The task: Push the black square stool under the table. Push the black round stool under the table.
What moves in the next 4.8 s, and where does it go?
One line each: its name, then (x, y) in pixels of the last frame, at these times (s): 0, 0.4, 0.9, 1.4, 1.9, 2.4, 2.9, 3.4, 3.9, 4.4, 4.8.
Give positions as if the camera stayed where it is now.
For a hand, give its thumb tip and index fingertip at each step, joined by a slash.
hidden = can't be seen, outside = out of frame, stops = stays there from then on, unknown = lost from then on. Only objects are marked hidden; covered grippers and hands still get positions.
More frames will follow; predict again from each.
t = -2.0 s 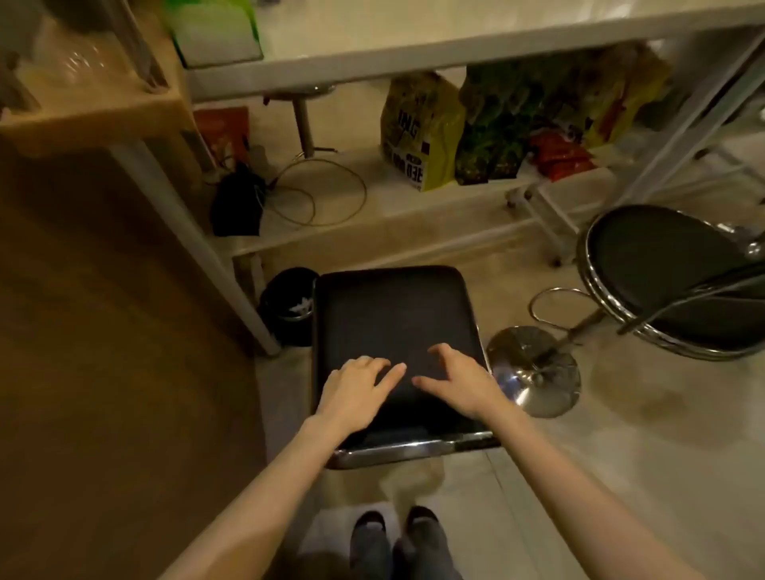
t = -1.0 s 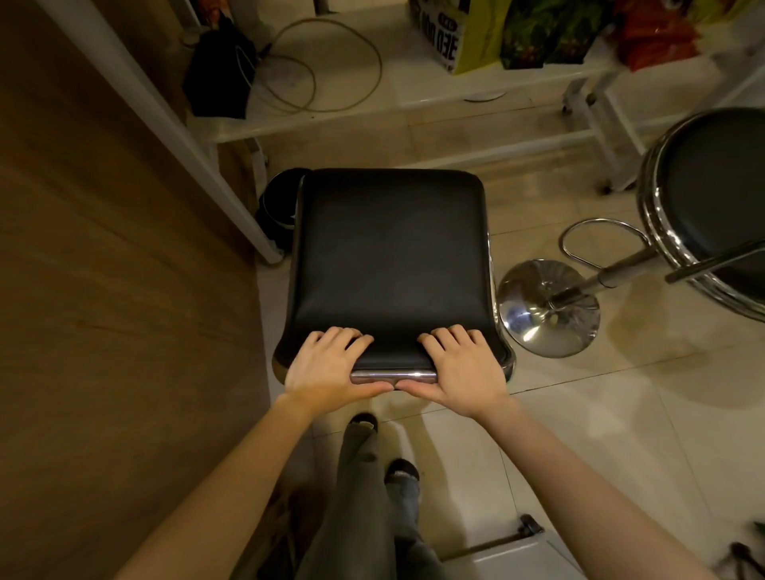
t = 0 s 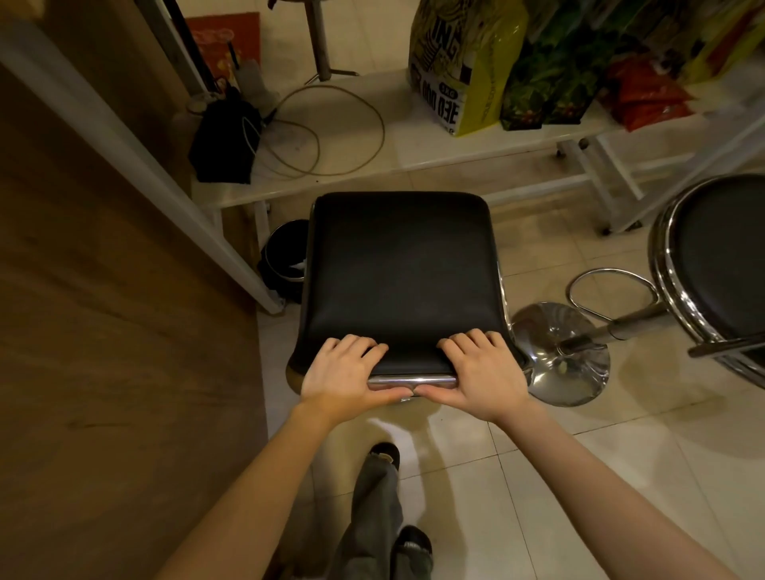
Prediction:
black square stool: (403, 288) (402, 295) (404, 303) (404, 286) (410, 268) (411, 262) (406, 259) (417, 229) stops
black round stool with chrome backrest: (721, 273) (721, 273) (721, 273) (721, 273) (721, 273) (721, 273) (721, 273) (721, 273) (721, 273) (702, 280) (681, 284)
left hand: (406, 387)/(384, 337) (404, 402)/(385, 348) (406, 421)/(379, 377) (403, 386)/(380, 350) (434, 356)/(403, 326) (451, 340)/(417, 312) (448, 332)/(422, 302) (727, 257)/(700, 214) outside outside outside
right hand: (415, 382)/(445, 351) (414, 395)/(442, 367) (416, 411)/(444, 381) (415, 381)/(443, 355) (441, 349)/(461, 321) (458, 333)/(473, 307) (459, 332)/(471, 288) (756, 249)/outside outside outside outside

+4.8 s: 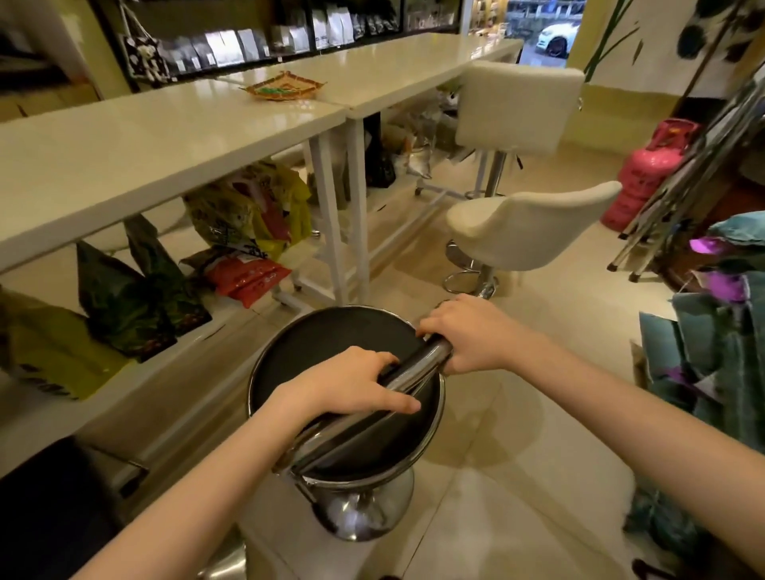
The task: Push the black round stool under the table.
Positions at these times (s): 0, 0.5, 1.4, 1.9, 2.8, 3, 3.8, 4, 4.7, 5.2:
black round stool with chrome backrest: (347, 392) (342, 397) (328, 393) (310, 376) (272, 341) (269, 337) (268, 331) (265, 333) (258, 337) (267, 335)
left hand: (422, 403)/(407, 367) (421, 401)/(405, 365) (370, 377)/(357, 354) (327, 343)/(316, 321) (254, 284)/(246, 269) (246, 276)/(237, 262) (253, 266)/(247, 255) (262, 264)/(254, 253) (270, 259)/(259, 247) (309, 244)/(267, 209)
right hand: (437, 365)/(423, 342) (443, 363)/(429, 346) (414, 343)/(397, 329) (371, 314)/(355, 301) (297, 261)/(281, 248) (288, 255)/(272, 242) (295, 246)/(276, 235) (300, 243)/(282, 232) (300, 239)/(284, 228) (313, 237)/(276, 196)

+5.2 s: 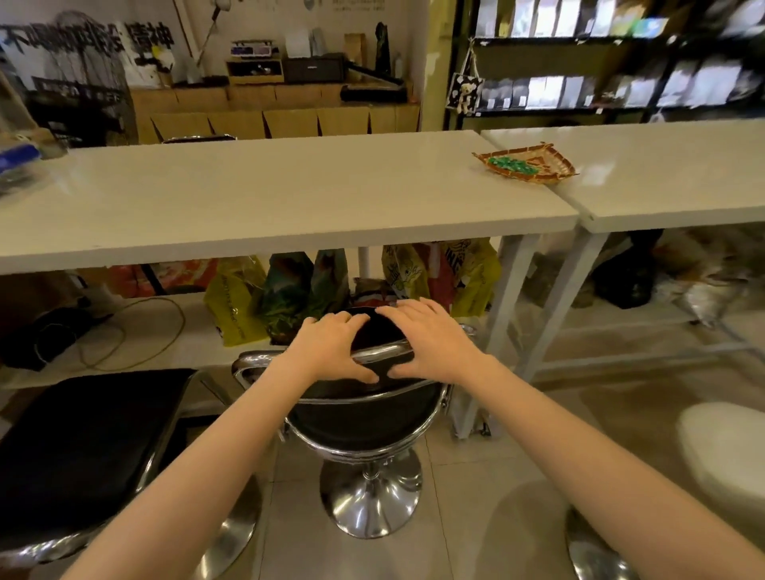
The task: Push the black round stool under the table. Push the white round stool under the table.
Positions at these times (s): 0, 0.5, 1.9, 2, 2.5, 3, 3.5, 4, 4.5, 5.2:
black round stool with chrome backrest: (365, 389) (350, 357) stops
white round stool with low back: (727, 457) (727, 457) outside outside outside outside outside outside (758, 393) (749, 362)
left hand: (377, 376)/(368, 309) (673, 433)/(675, 366) outside outside outside outside outside outside outside outside/(759, 368)
right hand: (385, 371)/(376, 304) (679, 445)/(715, 380) outside outside outside outside outside outside outside outside

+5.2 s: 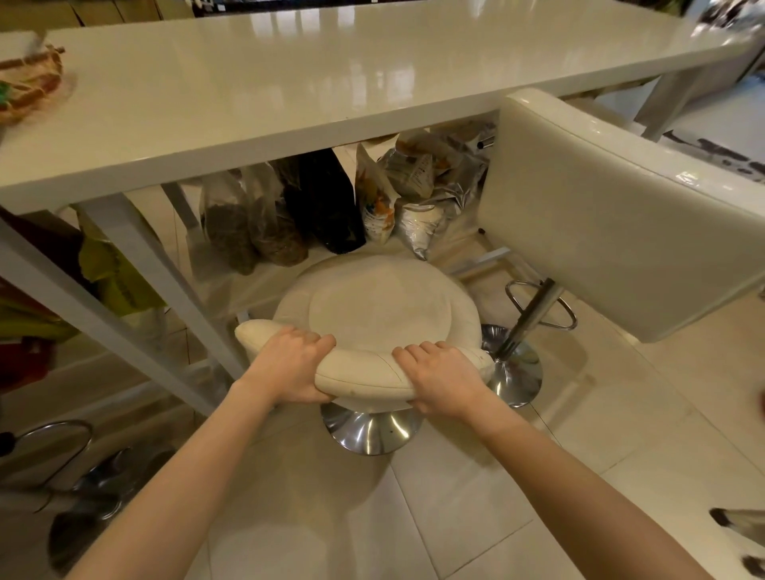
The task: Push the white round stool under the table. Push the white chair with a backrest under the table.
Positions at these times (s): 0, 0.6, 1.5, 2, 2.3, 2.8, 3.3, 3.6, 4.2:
white round stool with low back: (375, 325) (388, 326) (404, 322) (403, 323) (406, 326) (419, 323) stops
white chair with backrest and armrests: (628, 215) (628, 215) (628, 215) (628, 215) (628, 215) (628, 215) (626, 222) (646, 233) (691, 241)
left hand: (336, 389)/(327, 355) (385, 402)/(364, 365) (451, 393)/(416, 359) (442, 395)/(410, 361) (477, 376)/(409, 338) (646, 170)/(626, 126) (663, 167)/(644, 139) (723, 185)/(694, 158) outside
right hand: (409, 395)/(400, 356) (453, 389)/(430, 347) (497, 358)/(467, 328) (492, 366)/(465, 329) (520, 361)/(493, 297) (711, 210)/outside (735, 242)/outside outside outside

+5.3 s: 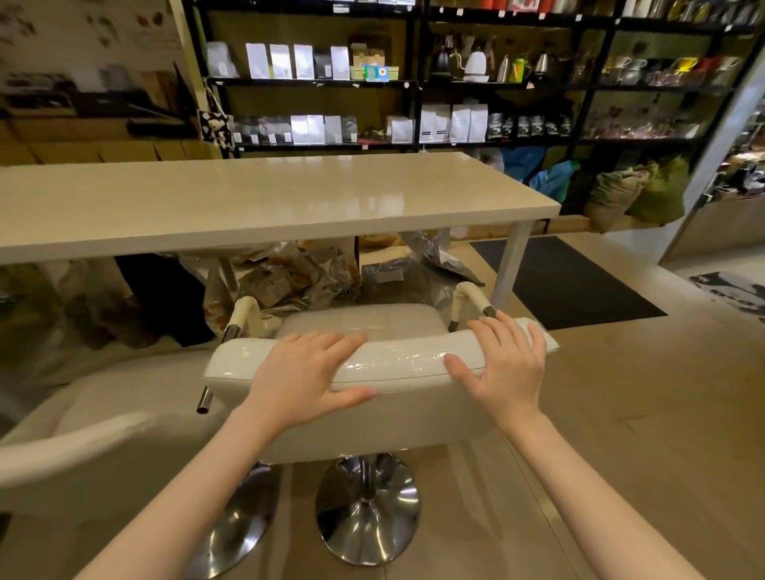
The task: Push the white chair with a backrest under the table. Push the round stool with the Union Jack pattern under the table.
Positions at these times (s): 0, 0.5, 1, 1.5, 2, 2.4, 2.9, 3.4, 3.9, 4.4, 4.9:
white chair with backrest and armrests: (377, 389) (384, 391) (375, 385) (389, 173) stops
left hand: (376, 386)/(363, 335) (406, 397)/(384, 340) (421, 385)/(385, 343) (525, 277)/(514, 236) (678, 203)/(673, 158) (697, 173)/(686, 138) (623, 146)/(614, 125) (556, 139)/(545, 131) (493, 133)/(482, 127) (426, 138)/(415, 133) (391, 157)/(380, 154)
right hand: (449, 340)/(467, 331) (473, 345)/(484, 337) (473, 358)/(485, 342) (554, 278)/(560, 248) (688, 217)/(702, 193) (704, 189)/(715, 166) (637, 153)/(644, 135) (565, 139)/(565, 128) (499, 132)/(495, 121) (430, 138)/(422, 128) (392, 154)/(380, 147)

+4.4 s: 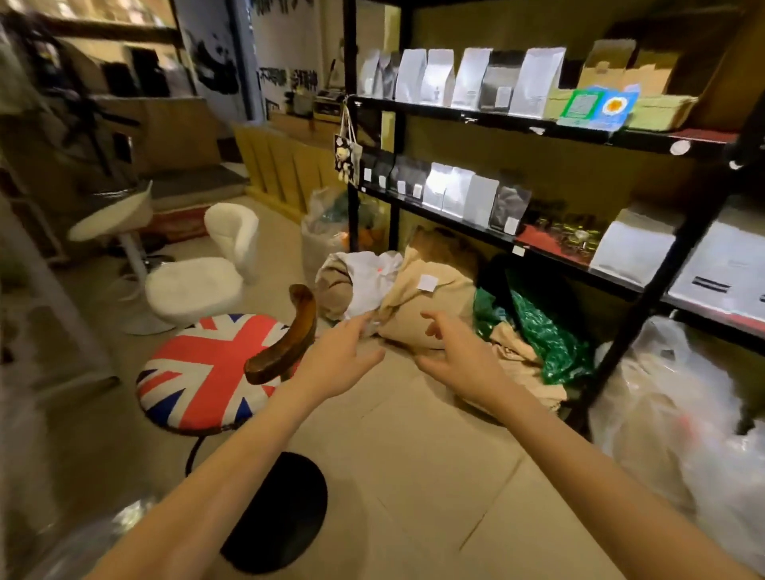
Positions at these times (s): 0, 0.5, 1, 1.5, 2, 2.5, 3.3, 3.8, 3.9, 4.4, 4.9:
Union Jack round stool: (218, 371) (256, 362) (249, 368) (244, 373) (245, 371) (217, 380) (125, 410) (125, 407) (125, 409) (126, 403) (124, 401)
left hand: (385, 346)/(373, 309) (339, 324)/(314, 304) (321, 338)/(283, 330) (317, 335)/(289, 342) (317, 331)/(293, 342) (287, 335)/(261, 350) (193, 364)/(156, 385) (197, 344)/(175, 363) (198, 341)/(176, 363) (196, 318)/(184, 338) (194, 312)/(183, 331)
right hand: (411, 353)/(421, 306) (352, 318)/(333, 287) (323, 335)/(285, 315) (316, 339)/(297, 329) (316, 335)/(296, 324) (286, 340)/(266, 327) (190, 370)/(168, 357) (196, 356)/(175, 346) (198, 353)/(174, 346) (201, 328)/(175, 323) (198, 323)/(170, 323)

